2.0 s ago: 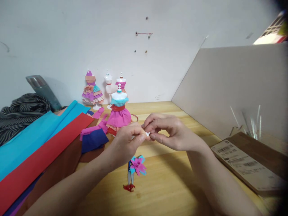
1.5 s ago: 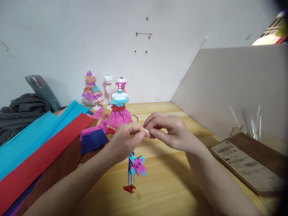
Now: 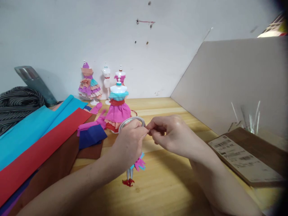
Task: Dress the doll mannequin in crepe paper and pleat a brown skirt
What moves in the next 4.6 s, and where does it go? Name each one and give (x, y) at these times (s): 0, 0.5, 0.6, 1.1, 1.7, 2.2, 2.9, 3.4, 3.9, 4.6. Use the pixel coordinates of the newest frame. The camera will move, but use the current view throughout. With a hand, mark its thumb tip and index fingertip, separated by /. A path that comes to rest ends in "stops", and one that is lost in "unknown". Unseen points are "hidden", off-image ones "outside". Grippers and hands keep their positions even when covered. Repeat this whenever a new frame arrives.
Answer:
white double-sided tape roll: (132, 124) (141, 124) (141, 125) (142, 126) (144, 112) (131, 107) (127, 120) (130, 113) (121, 100) (112, 95)
blue thread snips: (130, 172) (130, 172) (130, 172) (130, 172) (130, 172) (130, 172) (127, 166) (145, 136) (150, 127) (157, 118)
white tape backing strip: hidden hidden hidden (149, 126) (138, 137) (130, 145) (138, 142) (138, 142) (135, 140) (128, 141)
narrow red crepe paper strip: hidden hidden hidden hidden (131, 110) (109, 98) (109, 106) (109, 101) (88, 88) (80, 85)
left hand: (142, 131)/(141, 144) (147, 134)/(147, 144) (146, 133)/(145, 144) (145, 130)/(140, 140) (125, 114)/(122, 127) (102, 92)/(100, 120) (109, 101)/(102, 137) (100, 82)/(100, 122) (81, 89)/(80, 109) (72, 80)/(74, 109)
right hand: (156, 132)/(150, 137) (156, 131)/(152, 135) (154, 132)/(151, 136) (153, 124)/(156, 128) (157, 118)/(157, 120) (146, 149)/(138, 152) (135, 150)/(130, 155) (151, 134)/(151, 135) (147, 128)/(154, 129) (162, 114)/(149, 121)

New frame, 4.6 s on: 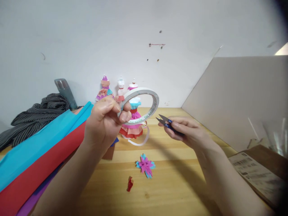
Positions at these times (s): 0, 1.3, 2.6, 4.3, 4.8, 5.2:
white double-sided tape roll: (139, 106) (154, 113) (142, 108) hidden (148, 110) (158, 121)
blue thread snips: (169, 125) (161, 148) (129, 189) hidden hidden hidden
white tape backing strip: (142, 143) (136, 143) outside hidden hidden hidden
narrow red crepe paper strip: (121, 99) (132, 111) (123, 102) hidden (132, 105) (152, 123)
left hand: (117, 96)/(116, 113) (130, 111)/(129, 129) (114, 101)/(120, 126) unknown
right hand: (173, 122)/(161, 128) (160, 139)/(157, 147) (135, 185)/(133, 190) unknown

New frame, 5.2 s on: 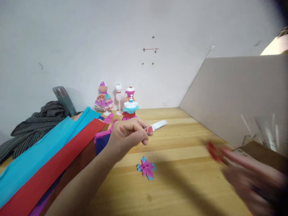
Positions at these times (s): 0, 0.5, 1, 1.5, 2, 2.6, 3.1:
white double-sided tape roll: (154, 127) (154, 127) (147, 131) (149, 130) (150, 132) (150, 133) (157, 133)
blue thread snips: hidden (173, 128) (175, 115) (170, 121) (168, 121) (165, 123) (170, 119)
crumpled red crepe paper scrap: hidden (154, 118) (167, 127) (164, 128) (166, 133) (167, 135) (159, 146)
narrow red crepe paper strip: (148, 129) (147, 125) (140, 126) (142, 125) (144, 128) (145, 129) (151, 132)
left hand: (147, 132)/(146, 143) (145, 128)/(143, 136) (135, 126)/(133, 133) (137, 126)/(134, 134) (140, 128)/(137, 136) (141, 128)/(138, 137) (147, 131)/(147, 138)

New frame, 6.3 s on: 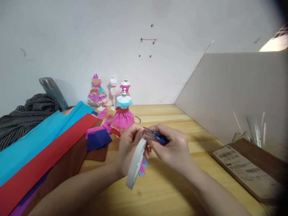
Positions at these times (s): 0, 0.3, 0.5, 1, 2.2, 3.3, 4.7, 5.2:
white double-sided tape roll: (137, 163) (142, 166) (142, 167) (141, 166) (119, 133) (150, 123) (147, 121) (147, 123)
blue thread snips: (156, 136) (158, 136) (158, 136) (162, 130) (163, 114) (165, 109) (151, 126) (153, 132)
narrow red crepe paper strip: (144, 135) (146, 137) (148, 137) (149, 135) (115, 108) (140, 123) (144, 126) (145, 128)
left hand: (146, 129)/(145, 137) (146, 131)/(146, 139) (147, 131)/(147, 141) (151, 130)/(147, 139) (109, 103)/(112, 109) (141, 120)/(135, 131) (145, 127)/(143, 136) (146, 127)/(143, 137)
right hand: (146, 136)/(144, 140) (151, 137)/(151, 141) (153, 138)/(155, 144) (154, 138)/(157, 141) (154, 119)/(160, 124) (160, 111)/(152, 122) (153, 124)/(156, 137) (155, 129)/(157, 144)

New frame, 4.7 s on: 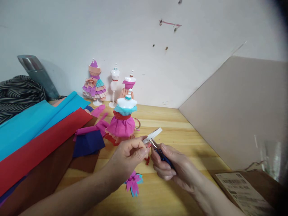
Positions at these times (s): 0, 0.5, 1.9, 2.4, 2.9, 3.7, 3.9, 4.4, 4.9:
white double-sided tape roll: (152, 136) (151, 138) (138, 170) (102, 185) (99, 189) stops
blue thread snips: (161, 154) (161, 160) (160, 199) stops
narrow red crepe paper strip: (148, 145) (149, 149) hidden hidden hidden (126, 134) (126, 126) (126, 118) (125, 118)
right hand: (161, 145)/(162, 162) (162, 152)/(162, 170) (153, 181)/(149, 187) (122, 196)/(119, 209) (114, 186)/(111, 190) (131, 134)/(134, 142) (132, 126)/(132, 134) (133, 118)/(131, 123) (132, 117)/(131, 123)

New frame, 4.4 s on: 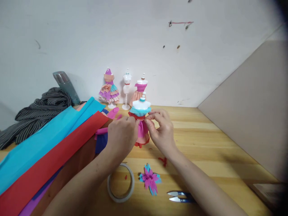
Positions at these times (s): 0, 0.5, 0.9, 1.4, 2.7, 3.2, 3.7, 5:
narrow red crepe paper strip: (141, 118) (141, 118) (141, 118) (140, 117) (140, 122) (140, 124) (141, 123) (143, 123)
doll mannequin with pink skirt and turquoise top: (140, 118) (140, 118) (140, 118) (140, 118) (141, 123) (141, 124) (142, 123) (144, 123)
left hand: (136, 120)/(131, 127) (135, 119)/(130, 126) (135, 118)/(129, 124) (136, 116)/(130, 119) (140, 124)/(135, 116) (139, 126)/(134, 117) (139, 124)/(135, 118) (138, 122)/(134, 122)
right hand: (148, 118)/(147, 123) (147, 118)/(146, 123) (146, 117)/(146, 121) (144, 117)/(145, 119) (144, 122)/(140, 110) (143, 121)/(140, 114) (150, 114)/(150, 111) (199, 205)/(180, 197)

